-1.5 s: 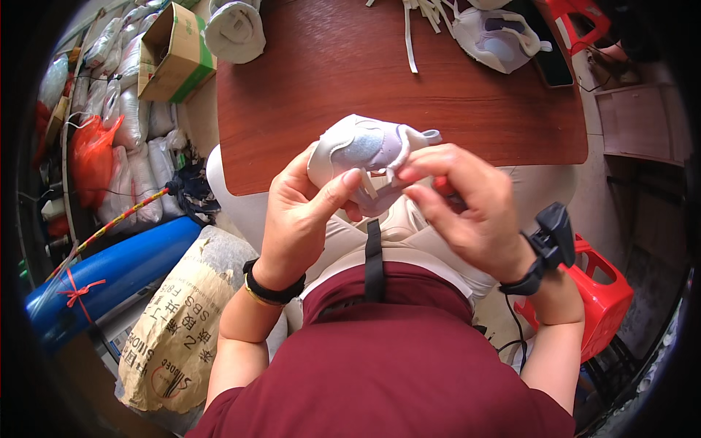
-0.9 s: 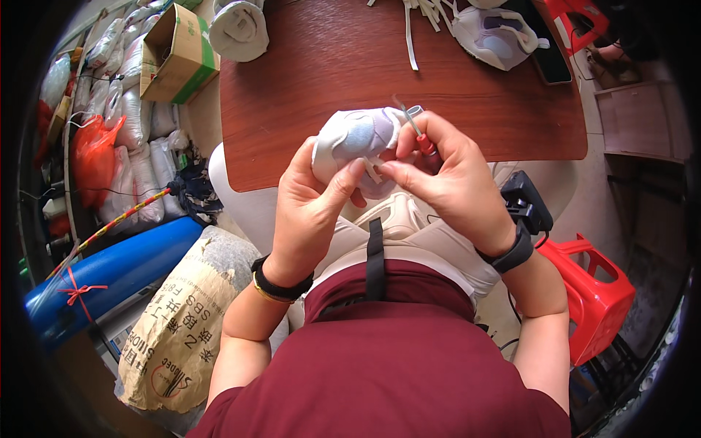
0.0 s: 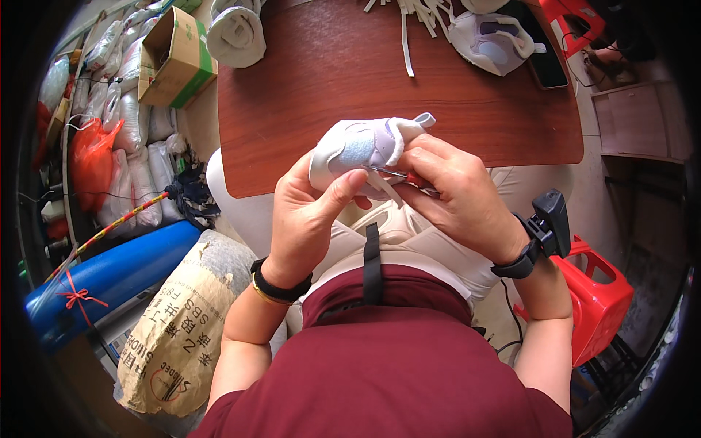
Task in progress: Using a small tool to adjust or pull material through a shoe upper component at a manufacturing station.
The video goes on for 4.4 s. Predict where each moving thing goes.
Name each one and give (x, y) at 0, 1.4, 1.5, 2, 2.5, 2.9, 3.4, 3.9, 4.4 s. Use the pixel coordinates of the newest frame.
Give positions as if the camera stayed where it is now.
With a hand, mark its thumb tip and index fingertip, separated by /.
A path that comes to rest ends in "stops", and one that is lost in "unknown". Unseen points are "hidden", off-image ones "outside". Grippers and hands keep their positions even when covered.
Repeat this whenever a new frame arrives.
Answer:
white and lavender shoe upper: (364, 152) (372, 146) (372, 145) (376, 136) (373, 140) (373, 142) (375, 145) (369, 140) (372, 139)
small red-handled screwdriver: (410, 178) (431, 146) (435, 141) (446, 161) (437, 168) (439, 159) (435, 149) (437, 142) (436, 187)
flat white lace: (382, 186) (396, 177) (397, 176) (393, 177) (393, 173) (391, 161) (398, 171) (396, 170) (406, 180)
left hand: (356, 179)/(357, 148) (374, 156)/(374, 134) (372, 154)/(372, 133) (367, 149)/(375, 133) (371, 148)/(373, 133) (381, 153)/(378, 129) (381, 167)/(379, 138) (385, 158)/(377, 130) (386, 161)/(377, 132)
right hand: (395, 189)/(396, 167) (405, 170)/(396, 152) (405, 165)/(401, 149) (395, 173)/(410, 153) (403, 169)/(403, 150) (401, 175)/(401, 156) (407, 176)/(409, 143) (414, 169)/(418, 140) (429, 207)/(415, 168)

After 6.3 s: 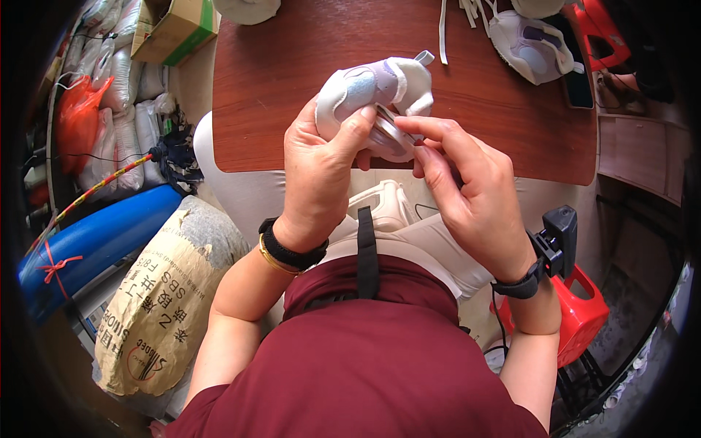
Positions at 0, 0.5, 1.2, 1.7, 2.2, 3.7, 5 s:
white and lavender shoe upper: (375, 99) (377, 88) (356, 91) (361, 79) (365, 78) (391, 97) (393, 125)
small red-handled screwdriver: (414, 138) (421, 116) (382, 123) (385, 105) hidden (503, 55) (498, 120)
flat white lace: (392, 129) (391, 111) (370, 125) (373, 110) (381, 126) (397, 137) (386, 171)
left hand: (368, 106)/(368, 85) (366, 86)/(373, 78) (344, 117)/(348, 88) (354, 85)/(360, 78) (364, 88)/(364, 76) (380, 110)/(377, 87) (379, 113)/(370, 103)
right hand: (428, 148)/(405, 121) (429, 126)/(411, 105) (407, 151)/(389, 127) (407, 132)/(393, 112) (393, 116)/(383, 104) (503, 62)/(490, 40) (462, 131)/(466, 102)

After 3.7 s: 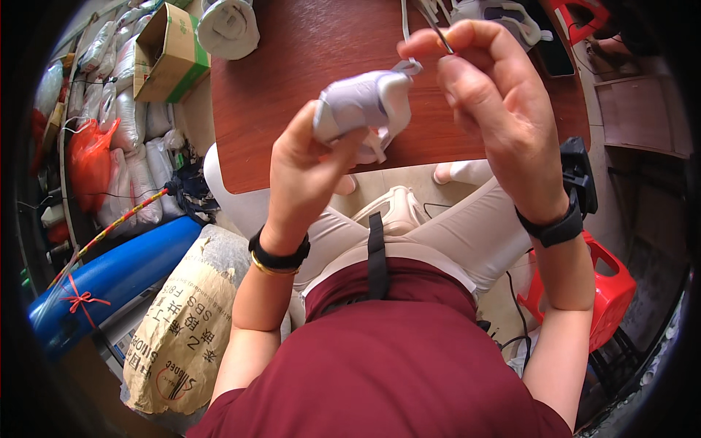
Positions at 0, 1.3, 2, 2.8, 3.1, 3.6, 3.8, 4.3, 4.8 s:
white and lavender shoe upper: (364, 109) (369, 135) (397, 107) (396, 139) (377, 143) (369, 142) (371, 142) (358, 129) (359, 130)
small red-handled screwdriver: (447, 46) (463, 110) (459, 134) (455, 154) (470, 150) (405, 104) (405, 81) (398, 104) (408, 119)
flat white lace: (376, 146) (369, 179) (404, 89) (409, 147) (373, 156) (360, 121) (369, 103) (359, 138) (377, 149)
left hand: (356, 123)/(350, 103) (352, 127)/(346, 119) (369, 155)/(354, 118) (379, 169)/(355, 115) (363, 158)/(370, 137) (354, 131)/(364, 138) (350, 129)/(361, 136) (341, 126)/(355, 121) (350, 148)/(362, 132)
right hand: (446, 53)/(432, 36) (429, 128)/(428, 100) (431, 122)/(420, 119) (427, 151)/(424, 145) (435, 145)/(437, 128) (382, 129)/(378, 109) (379, 111)/(380, 107) (380, 137)/(379, 137) (389, 150)/(401, 144)

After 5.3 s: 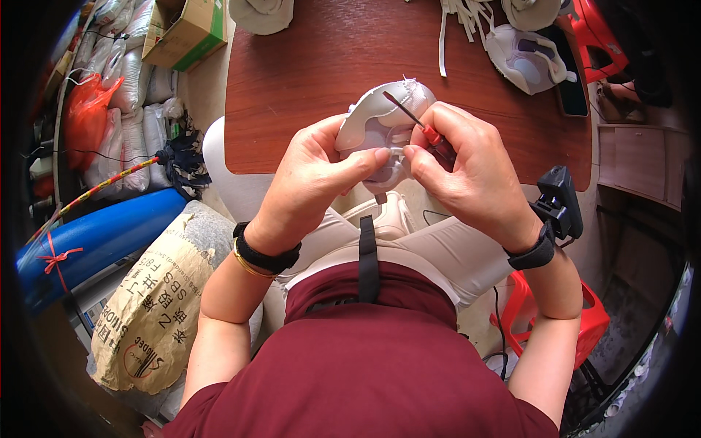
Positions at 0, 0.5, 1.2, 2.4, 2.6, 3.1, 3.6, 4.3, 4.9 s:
white and lavender shoe upper: (383, 130) (382, 122) (389, 127) (372, 110) (366, 110) (364, 105) (404, 171) (396, 173) (386, 149)
small red-handled screwdriver: (426, 130) (428, 150) (440, 176) hidden hidden hidden hidden (420, 156) (429, 159)
flat white lace: (396, 151) (401, 143) (415, 147) hidden hidden hidden (404, 151) (388, 159) (386, 149)
left hand: (385, 155)/(392, 129) (375, 145)/(383, 119) (383, 154)/(388, 131) (352, 125)/(352, 117) (348, 124)/(348, 116) (352, 130)/(351, 119) (368, 193)/(386, 189) (380, 192)/(390, 199) (348, 159)/(364, 148)
right hand: (409, 153)/(424, 147) (455, 152)/(439, 138) (438, 184)/(431, 163) (383, 161)/(378, 147) (373, 143)/(369, 130) (384, 140)/(376, 127) (466, 125)/(461, 105) (400, 178)/(408, 171) (400, 161)/(410, 156)

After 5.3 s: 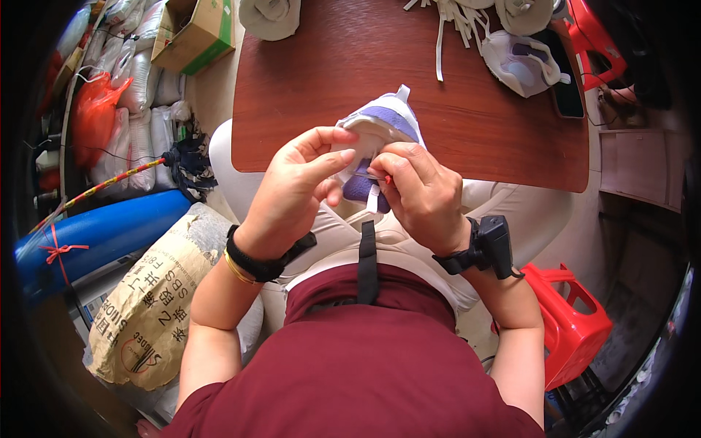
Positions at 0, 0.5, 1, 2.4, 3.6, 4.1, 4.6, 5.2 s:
white and lavender shoe upper: (380, 146) (376, 140) (382, 131) (379, 126) (390, 127) (384, 127) (378, 131) (380, 124)
small red-handled screwdriver: (387, 177) (416, 123) (415, 157) (408, 127) (415, 135) (402, 130) (396, 134) (393, 127)
flat white lace: (383, 143) (382, 137) (391, 123) (386, 128) (403, 117) hidden hidden hidden
left hand: (343, 156)/(352, 139) (373, 143)/(365, 125) (369, 135)/(358, 121) (373, 134)/(361, 123) (380, 128)/(365, 123) (379, 125)/(354, 122) (368, 122)/(344, 113) (367, 109)/(368, 110)
right hand: (380, 173)/(382, 166) (394, 124)/(401, 121) (417, 176)/(416, 153) (393, 138)/(401, 124) (419, 149)/(420, 134) (413, 147)/(410, 133) (405, 151)/(405, 140) (402, 148)/(407, 132)

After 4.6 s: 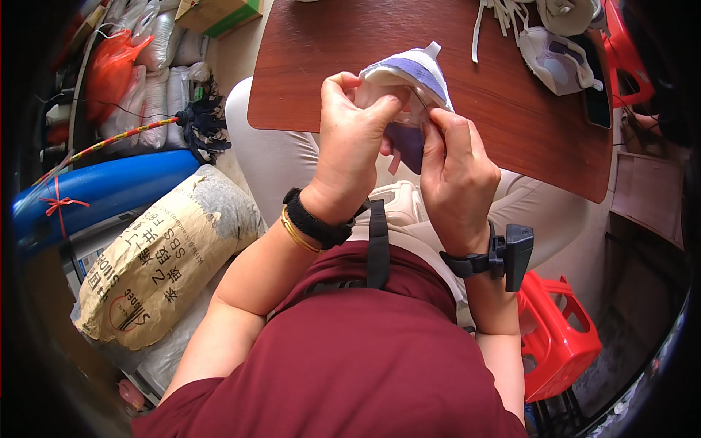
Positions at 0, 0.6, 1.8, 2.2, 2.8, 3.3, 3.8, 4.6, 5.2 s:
white and lavender shoe upper: (405, 102) (408, 95) (401, 98) (400, 92) (406, 100) (399, 96) (406, 93) (389, 95) (386, 96)
small red-handled screwdriver: (424, 107) (422, 99) (414, 102) (412, 100) (438, 106) (415, 110) hidden hidden hidden
flat white lace: hidden hidden hidden hidden (410, 89) hidden hidden (397, 100) hidden
left hand: (396, 91)/(372, 80) (397, 77)/(397, 80) (388, 84)/(396, 84) (392, 78)/(395, 78) (397, 83)/(406, 77) (389, 77)/(400, 73) (409, 120)/(422, 85) (398, 147)/(412, 132) (390, 150)/(406, 127)
right hand: (431, 126)/(433, 114) (428, 122)/(436, 106) (423, 121)/(425, 109) (419, 120)/(420, 108) (445, 129)/(447, 113) (433, 131)/(428, 118) (441, 141)/(436, 128) (433, 131)/(435, 123) (436, 121)/(431, 102)

